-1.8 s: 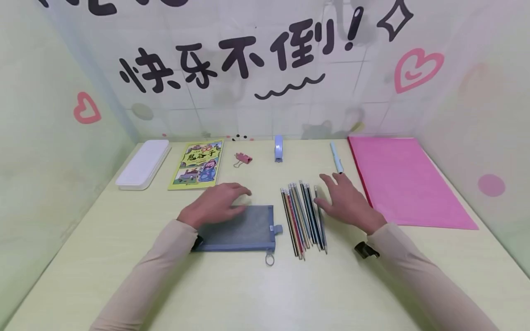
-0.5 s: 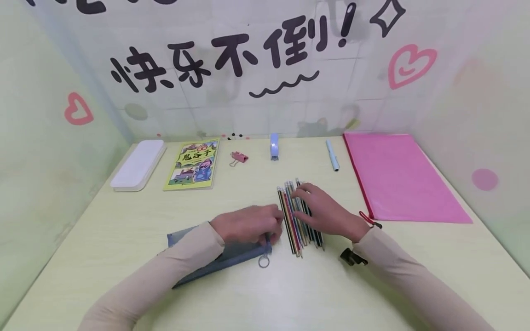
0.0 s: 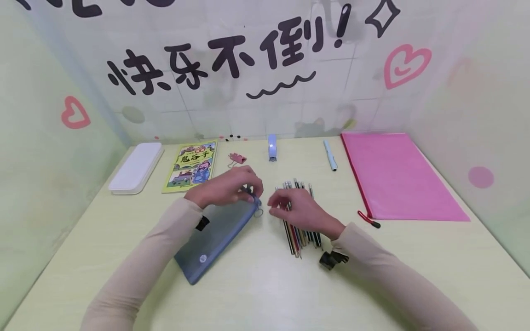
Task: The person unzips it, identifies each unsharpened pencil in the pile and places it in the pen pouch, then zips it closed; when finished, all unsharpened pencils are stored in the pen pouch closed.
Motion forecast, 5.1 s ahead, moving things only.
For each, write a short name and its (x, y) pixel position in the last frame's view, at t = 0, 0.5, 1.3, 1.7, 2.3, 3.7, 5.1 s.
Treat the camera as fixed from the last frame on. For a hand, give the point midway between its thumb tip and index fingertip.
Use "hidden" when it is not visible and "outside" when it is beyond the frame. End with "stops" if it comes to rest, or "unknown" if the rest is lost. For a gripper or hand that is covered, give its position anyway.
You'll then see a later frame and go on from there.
blue mesh pen pouch: (214, 235) (217, 228) (226, 220) (227, 212) (227, 213) (239, 213) (229, 222)
left hand: (256, 202) (255, 184) (248, 165) (242, 156) (242, 157) (220, 190) (242, 198)
right hand: (270, 212) (257, 196) (249, 214) (243, 235) (243, 233) (267, 211) (275, 221)

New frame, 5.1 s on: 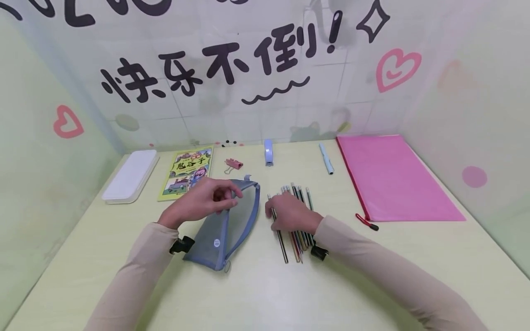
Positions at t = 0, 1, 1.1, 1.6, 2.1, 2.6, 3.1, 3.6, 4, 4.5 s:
blue mesh pen pouch: (227, 228) (235, 227) (238, 224) (245, 220) (249, 218) (249, 218) (248, 221) (246, 221) (247, 221) (251, 220)
black and yellow striped pencil: (278, 230) (270, 205) (267, 200) (257, 199) hidden hidden hidden hidden hidden hidden
tan wooden pencil: hidden hidden hidden hidden hidden (293, 232) (287, 235) (285, 237) (283, 203) (268, 192)
left hand: (239, 203) (245, 196) (247, 193) (250, 182) (255, 183) stops
right hand: (273, 225) (266, 194) (265, 188) (254, 199) (260, 199) (285, 220) (281, 229) (277, 226) (279, 195) (268, 183)

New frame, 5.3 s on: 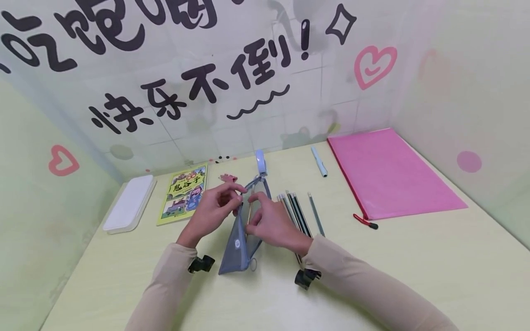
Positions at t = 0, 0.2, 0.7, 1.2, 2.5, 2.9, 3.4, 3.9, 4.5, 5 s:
pale beige pencil: hidden hidden hidden (292, 235) (278, 213) (262, 203) (253, 214) (248, 218) hidden hidden
right hand: (248, 216) (252, 216) (283, 233) (288, 229) (276, 213) (262, 203) (251, 216) (247, 225) (286, 209) (307, 222)

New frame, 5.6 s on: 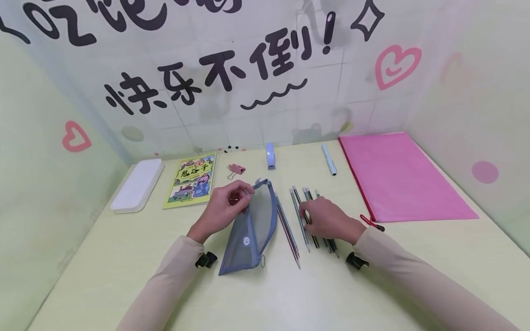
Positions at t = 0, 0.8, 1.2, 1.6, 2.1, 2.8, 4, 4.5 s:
black and white striped pencil: (307, 219) (273, 203) (262, 203) (257, 211) hidden hidden hidden hidden
black and white striped pencil: (319, 223) (319, 223) (319, 223) (319, 223) (319, 223) (319, 223) (296, 220) (261, 206)
right hand: (307, 224) (272, 207) (259, 207) (254, 222) (265, 220) (321, 223) (301, 218) (267, 202)

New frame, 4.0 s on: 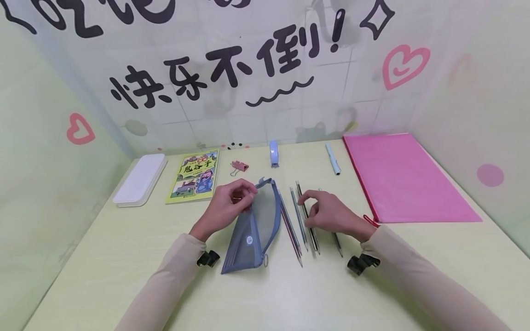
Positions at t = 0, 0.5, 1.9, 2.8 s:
black and white striped pencil: (308, 218) (274, 202) hidden hidden
left hand: (256, 195) (257, 195) (254, 191) (250, 261)
right hand: (305, 217) (271, 200) (266, 261) (257, 252)

